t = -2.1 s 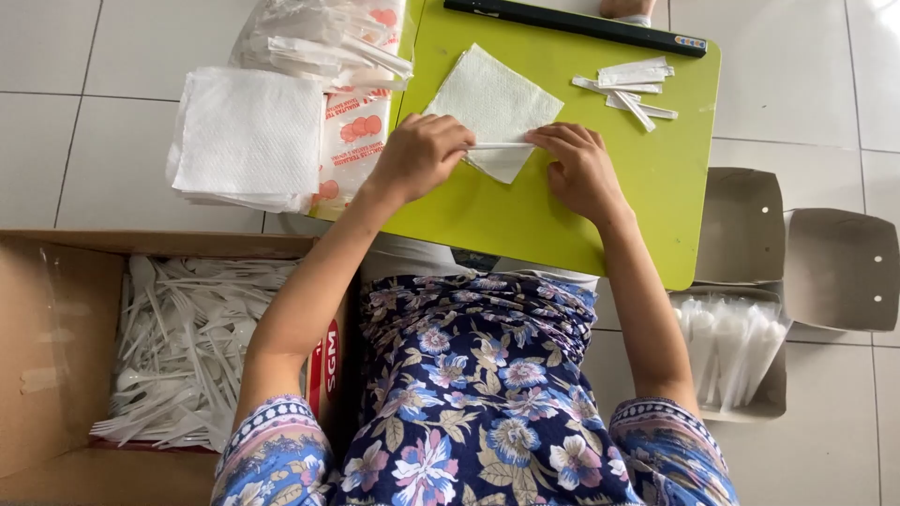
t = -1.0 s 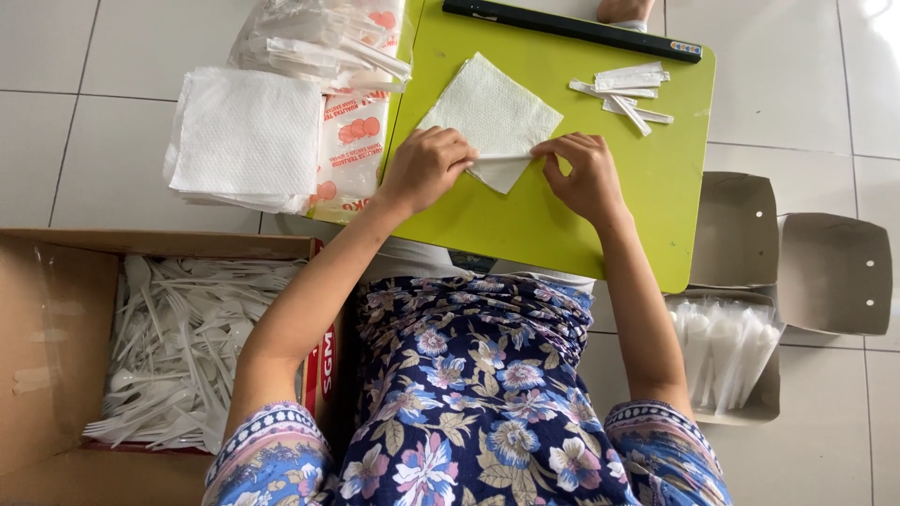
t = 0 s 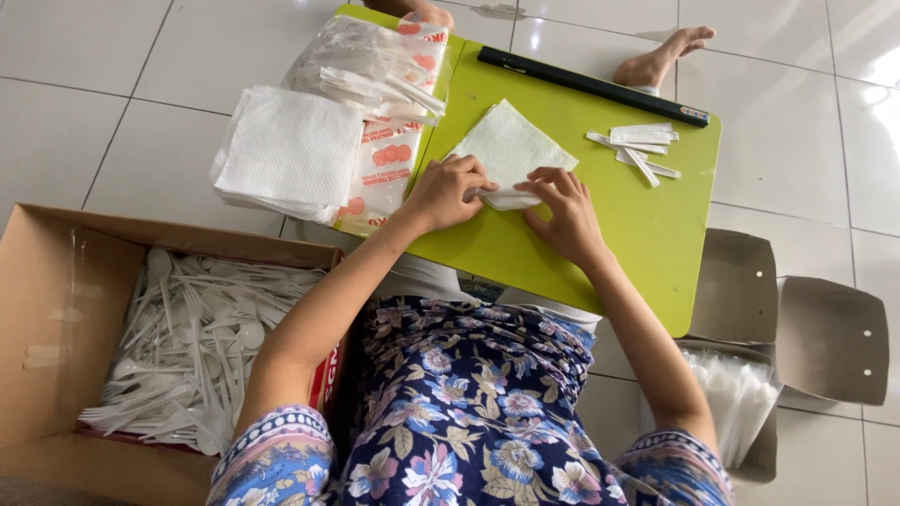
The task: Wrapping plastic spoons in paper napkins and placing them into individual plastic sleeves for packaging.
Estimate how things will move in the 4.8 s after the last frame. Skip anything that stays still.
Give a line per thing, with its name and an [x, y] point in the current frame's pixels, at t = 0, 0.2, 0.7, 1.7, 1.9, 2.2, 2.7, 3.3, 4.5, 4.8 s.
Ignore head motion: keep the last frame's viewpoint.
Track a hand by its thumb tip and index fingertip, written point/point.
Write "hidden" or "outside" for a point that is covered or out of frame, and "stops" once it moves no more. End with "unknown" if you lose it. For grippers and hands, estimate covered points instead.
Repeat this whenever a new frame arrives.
white paper napkin: [512, 152] [511, 149] [503, 144] [523, 160] [521, 162] [526, 161] [524, 164] [524, 167] [522, 172] [516, 174]
white plastic spoon and fork set: [506, 194] hidden hidden hidden hidden hidden [501, 179] [510, 181] stops
left hand: [478, 198]/[490, 193] [477, 197]/[492, 192] [476, 191]/[494, 189] [482, 191]/[487, 190] [480, 181]/[478, 181] [486, 204]/[490, 185] [466, 173]/[474, 162] [464, 189]/[475, 162] [467, 175]/[476, 166] [466, 163]/[478, 148]
right hand: [526, 213]/[519, 187] [521, 202]/[515, 194] [516, 180]/[516, 162] [533, 208]/[525, 195] [536, 202]/[526, 192] [551, 206]/[533, 190] [562, 194]/[555, 189] [574, 193]/[567, 187] [571, 186]/[569, 183] [575, 193]/[566, 180]

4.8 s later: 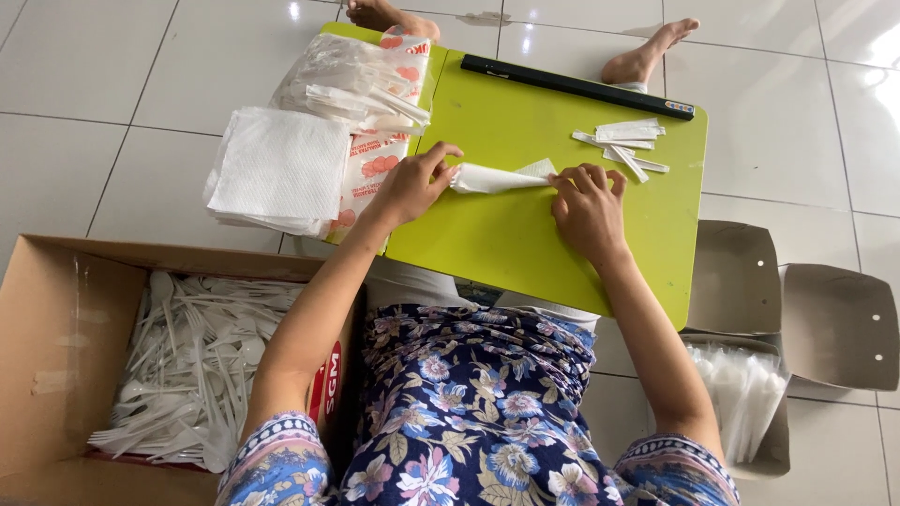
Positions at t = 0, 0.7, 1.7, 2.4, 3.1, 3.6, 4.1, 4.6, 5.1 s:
white paper napkin: [502, 179] [500, 181] [501, 169] [497, 180] [489, 200] [481, 201] stops
white plastic spoon and fork set: [499, 180] [497, 183] [501, 169] [497, 180] [489, 200] [481, 201] stops
left hand: [451, 171]/[462, 156] [458, 186]/[460, 175] [470, 167]/[465, 158] [463, 167]/[454, 183] [377, 224]/[378, 205] [363, 225]/[362, 233] [348, 250]/[354, 237] [354, 244]/[356, 244] [352, 236]/[358, 237]
right hand: [563, 194]/[552, 182] [543, 183]/[548, 183] [543, 191]/[544, 185] [556, 182]/[550, 183] [547, 176]/[542, 180] [529, 183]/[530, 189] stops

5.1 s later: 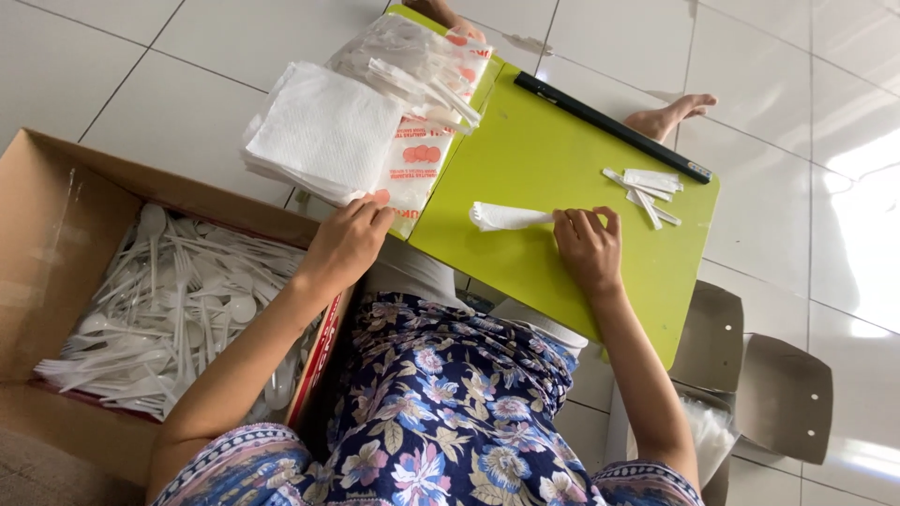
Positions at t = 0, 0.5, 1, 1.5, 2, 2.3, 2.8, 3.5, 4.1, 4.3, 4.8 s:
white paper napkin: [509, 216] [510, 216] [584, 161] [629, 201] [600, 186] [586, 184] [596, 188] [591, 201] [571, 196] [560, 196] [537, 222]
white plastic spoon and fork set: [509, 216] [510, 216] [584, 168] [619, 205] [592, 193] [579, 192] [590, 194] [584, 204] [564, 200] [554, 200] [527, 231]
clear plastic sleeve: hidden [396, 213] [519, 268] [506, 277] [500, 273] [503, 271] [504, 271] [507, 261] [509, 264] stops
left hand: [383, 219]/[388, 222] [376, 226]/[389, 222] [532, 257]/[543, 231] [521, 251]/[528, 244] [518, 246]/[527, 240] [521, 242]/[528, 247] [524, 248]/[511, 196] [526, 230]/[524, 228] [527, 234]/[522, 231] [532, 232]/[528, 234] [540, 241]/[534, 242]
right hand: [565, 213]/[557, 215] [564, 214]/[558, 215] [573, 209]/[579, 207] [551, 224]/[554, 215] [552, 223]/[549, 219] [540, 231]/[540, 226] [541, 230]/[541, 223] [536, 224]/[534, 214] [530, 220]/[533, 210] [562, 209]/[563, 193] [567, 201]/[569, 195]

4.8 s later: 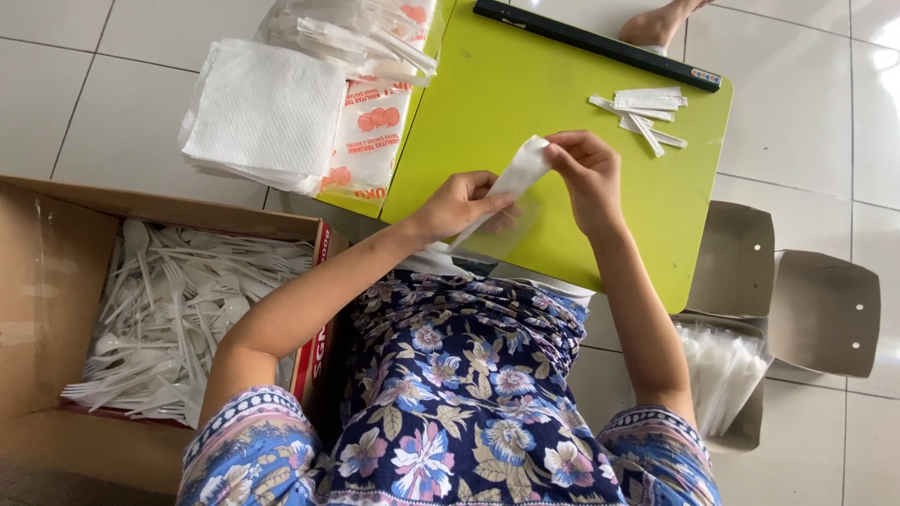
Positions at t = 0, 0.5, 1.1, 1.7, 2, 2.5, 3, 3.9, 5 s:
white paper napkin: [515, 174] [484, 220] [479, 202] [476, 227] [475, 231] [473, 233] [471, 229] [480, 221] [768, 355]
white plastic spoon and fork set: [505, 187] [481, 232] [480, 211] [473, 233] [472, 235] [470, 237] [468, 233] [477, 229] [766, 359]
clear plastic sleeve: [492, 233] [490, 240] [494, 203] [486, 234] [487, 238] [485, 242] [483, 239] [489, 229] [774, 355]
paper-wrapped toothpick: hidden hidden [633, 130] [587, 114] [542, 141] [526, 175] [513, 195] [502, 227] hidden
left hand: [519, 196]/[515, 198] [499, 172]/[503, 175] [490, 155]/[488, 132] [509, 208]/[517, 162] [512, 211]/[522, 170] [515, 212]/[517, 178] [514, 202]/[515, 182] [509, 202]/[511, 155] [465, 156]/[477, 150]
right hand: [545, 145]/[548, 136] [521, 155]/[497, 177] [650, 147]/[648, 146] [589, 118]/[611, 111] [546, 146]/[560, 93] [532, 148]/[524, 131] [522, 168]/[516, 150] [514, 198]/[521, 187] [777, 369]/[779, 359]

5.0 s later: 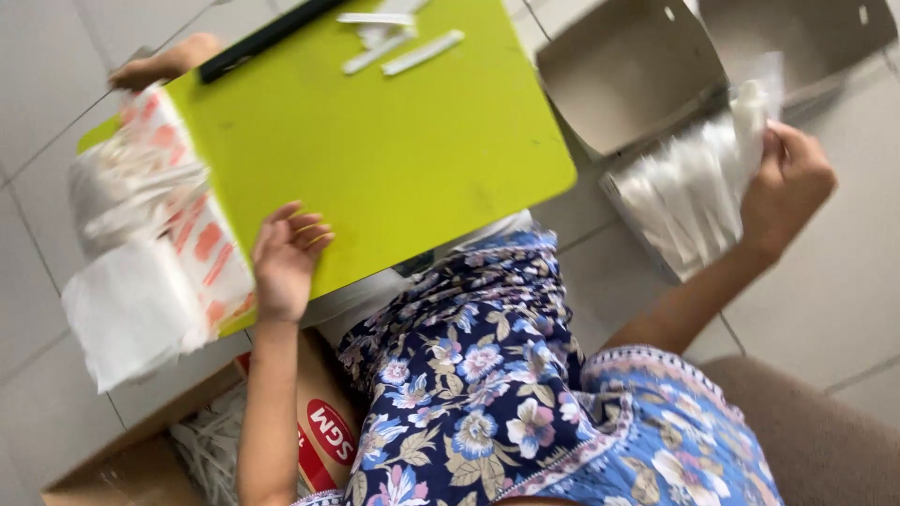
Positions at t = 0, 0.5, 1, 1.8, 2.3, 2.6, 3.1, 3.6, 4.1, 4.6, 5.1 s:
white paper napkin: [750, 129] [746, 149] hidden hidden hidden hidden hidden hidden hidden hidden hidden
white plastic spoon and fork set: [750, 135] [746, 153] hidden hidden hidden hidden hidden hidden hidden hidden hidden
clear plastic sleeve: [755, 124] [751, 149] hidden hidden hidden hidden hidden hidden hidden hidden hidden
white paper napkin: [135, 312] [135, 312] [135, 312] [135, 312] [135, 312] [135, 312] [135, 312] [135, 312] [135, 312] [135, 312] [115, 312]
left hand: [287, 226]/[297, 209] [261, 230]/[269, 209] [263, 229]/[273, 209] [263, 227]/[273, 206] [274, 228]/[279, 209] [283, 253]/[266, 232] [225, 286]/[230, 284] [250, 311]/[232, 298] [250, 310]/[242, 296] [242, 315]/[248, 309] [195, 331]/[187, 339]
right hand: [769, 136]/[765, 123] [731, 171]/[725, 172] [710, 183]/[701, 176] [670, 168]/[685, 179] [614, 68]/[626, 61] [329, 229]/[307, 210] [243, 309]/[231, 287] [227, 288]/[225, 288] [218, 298]/[216, 295] [175, 335]/[137, 321] [188, 331]/[143, 324]

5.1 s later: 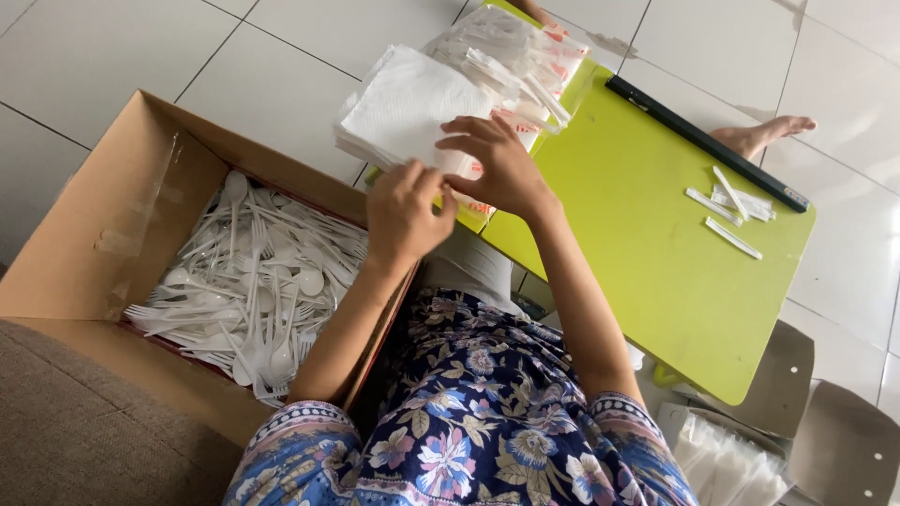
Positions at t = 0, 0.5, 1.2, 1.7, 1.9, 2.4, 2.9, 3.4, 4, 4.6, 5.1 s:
white paper napkin: [415, 110] [417, 107] [604, 170] [605, 197] [639, 189] [603, 258] [571, 257] [620, 228] [626, 206] [641, 214] [641, 214]
left hand: [448, 190]/[441, 189] [388, 158]/[383, 133] [581, 141]/[560, 70] [602, 152]/[583, 112] [605, 127]/[579, 95] [586, 254]/[603, 241] [565, 220]/[582, 209] [577, 227]/[592, 208] [579, 281]/[589, 238] [577, 277]/[559, 255] [239, 236]/[238, 244]
right hand: [441, 183]/[436, 146] [452, 146]/[446, 143] [734, 133]/[633, 121] [682, 207]/[721, 163] [693, 236]/[768, 189] [631, 313]/[614, 289] [618, 252]/[644, 224] [598, 236]/[642, 210] [641, 243]/[602, 202] [565, 205]/[550, 163] [233, 218]/[197, 213]

